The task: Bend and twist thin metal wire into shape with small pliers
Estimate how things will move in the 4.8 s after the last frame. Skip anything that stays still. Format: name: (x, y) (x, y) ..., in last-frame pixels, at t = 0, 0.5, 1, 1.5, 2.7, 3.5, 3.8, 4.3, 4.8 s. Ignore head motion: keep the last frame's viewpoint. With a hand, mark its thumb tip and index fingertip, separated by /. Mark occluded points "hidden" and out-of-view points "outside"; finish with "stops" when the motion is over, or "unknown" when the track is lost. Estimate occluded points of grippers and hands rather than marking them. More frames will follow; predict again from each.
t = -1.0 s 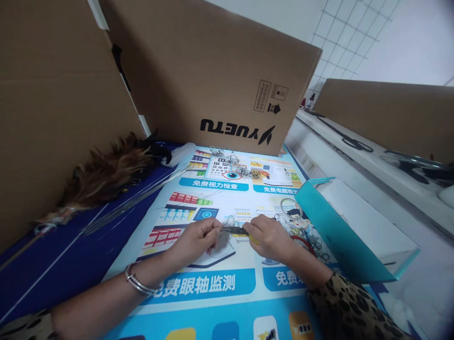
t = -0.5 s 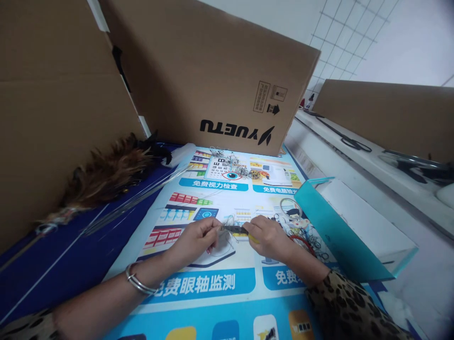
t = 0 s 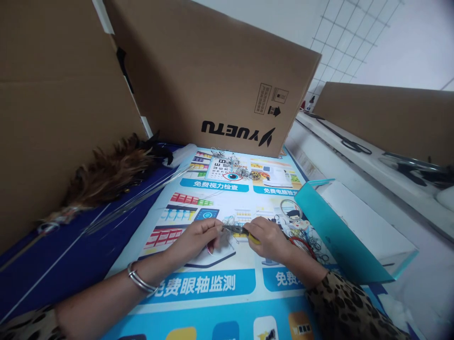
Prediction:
yellow-handled small pliers: (243, 230) (243, 231) (243, 232) (244, 232) (245, 232) (249, 234) (248, 240) (244, 246) (241, 244)
left hand: (224, 226)/(225, 234) (224, 227)/(223, 234) (225, 229)/(222, 237) (224, 231)/(221, 238) (223, 228)/(222, 236) (219, 233)/(226, 229) (221, 237)/(226, 234) (216, 229)/(222, 228) (218, 234)/(223, 232)
right hand: (252, 237)/(243, 228) (251, 239)/(243, 228) (251, 239)/(244, 229) (252, 239)/(245, 230) (253, 239)/(246, 229) (258, 240)/(251, 229) (256, 246)/(250, 234) (252, 253)/(247, 240) (244, 254)/(241, 240)

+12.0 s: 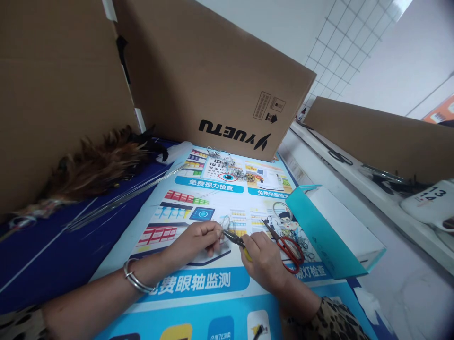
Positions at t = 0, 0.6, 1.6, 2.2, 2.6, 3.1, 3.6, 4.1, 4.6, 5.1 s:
yellow-handled small pliers: (240, 243) (241, 244) (245, 231) (242, 233) (241, 234) (245, 230) (248, 229) (247, 232) (244, 235) (241, 237)
thin bent metal wire piece: (223, 232) (224, 233) (225, 232) (227, 236) (227, 235) (228, 234) (231, 242) (234, 252) (232, 249) (231, 251)
left hand: (224, 231)/(222, 241) (223, 233)/(222, 241) (220, 221)/(221, 225) (221, 225)/(224, 230) (223, 225)/(225, 229) (222, 226)/(224, 230) (226, 230)/(227, 240) (231, 241)/(232, 249) (233, 244)/(233, 244) (238, 252)/(235, 244)
right hand: (245, 249)/(241, 238) (245, 251)/(242, 240) (234, 244)/(242, 229) (230, 248)/(240, 230) (232, 247)/(241, 230) (239, 243)/(245, 229) (242, 241)/(248, 227) (240, 245)/(245, 229) (237, 250)/(242, 231) (234, 250)/(238, 232)

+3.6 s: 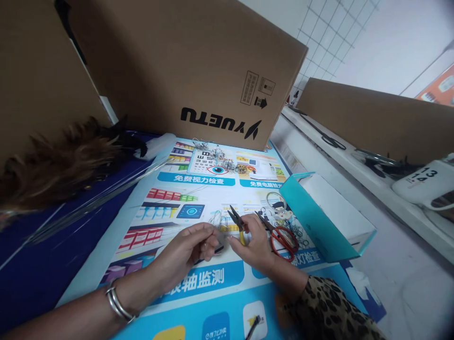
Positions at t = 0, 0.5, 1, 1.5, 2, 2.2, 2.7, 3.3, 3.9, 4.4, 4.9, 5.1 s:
yellow-handled small pliers: (240, 224) (241, 227) (237, 232) (235, 235) (237, 233) (240, 233) (240, 235) (238, 243) (238, 242) (238, 245) (237, 240) (234, 247)
thin bent metal wire piece: (221, 239) (226, 249) (223, 247) (222, 248) (227, 248) (229, 246) (227, 248) (228, 251) stops
left hand: (214, 227)/(216, 238) (220, 238)/(223, 246) (223, 241)/(223, 241) (228, 249)/(226, 241) (226, 246)/(225, 244) (226, 246)/(225, 243) (226, 247)/(227, 246) (227, 250)/(227, 249) (226, 248)/(226, 250) (225, 242)/(223, 246) stops
right hand: (234, 237)/(239, 222) (232, 240)/(236, 224) (229, 246)/(233, 226) (226, 247)/(229, 228) (227, 245)/(231, 226) (229, 244)/(233, 225) (231, 246)/(232, 228) (232, 256)/(230, 236) (234, 249)/(232, 240) (234, 253)/(231, 243) (234, 250)/(231, 235) (232, 255)/(227, 241)

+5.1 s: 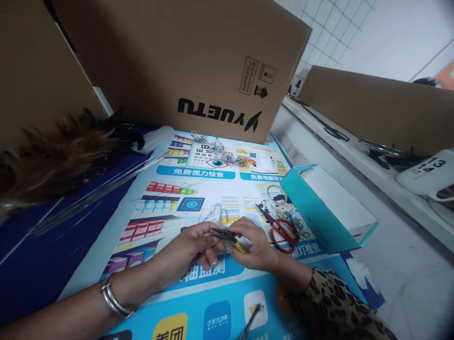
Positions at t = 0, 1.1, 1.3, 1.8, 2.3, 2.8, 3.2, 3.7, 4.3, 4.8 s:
yellow-handled small pliers: (233, 238) (231, 232) (240, 222) (230, 238) stops
thin bent metal wire piece: (225, 243) (222, 242) (223, 235) (219, 230) (223, 235) (227, 232) (227, 229) (219, 241) (227, 231) (225, 235)
left hand: (224, 237)/(223, 238) (221, 239)/(222, 239) (218, 233)/(220, 233) (216, 231)/(218, 228) (220, 235)/(220, 231) (221, 233)/(219, 230) (223, 235)/(220, 230) (221, 230)/(218, 226) (222, 233)/(220, 231) (224, 241)/(226, 238)
right hand: (232, 247)/(227, 233) (229, 249)/(226, 230) (232, 237)/(235, 217) (225, 250)/(227, 228) (231, 240)/(226, 236) (237, 233)/(232, 232) (237, 230)/(234, 229) (224, 248)/(222, 249) (237, 227)/(231, 223) (232, 231)/(226, 230)

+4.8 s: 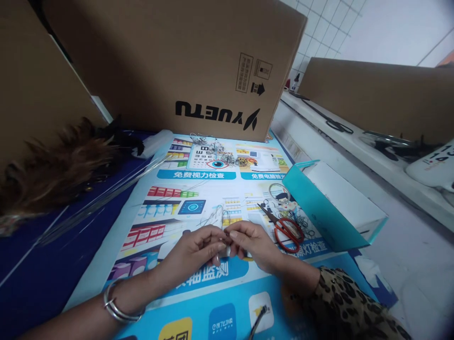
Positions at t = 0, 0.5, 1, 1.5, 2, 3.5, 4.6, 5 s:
thin bent metal wire piece: (226, 237) (227, 238) (230, 235) (226, 233) (225, 233) (211, 221) (209, 216) (211, 216)
left hand: (224, 243)/(227, 241) (224, 247)/(227, 238) (224, 244)/(225, 250) (223, 239)/(225, 249) (224, 242)/(226, 244) (207, 214)/(205, 226) (202, 213)/(205, 219) (203, 214)/(206, 222)
right hand: (232, 233)/(227, 232) (234, 234)/(233, 229) (237, 231)/(235, 225) (229, 230)/(229, 224) (224, 227)/(224, 220) (237, 251)/(234, 240) (231, 238)/(232, 236) (228, 241)/(231, 238)

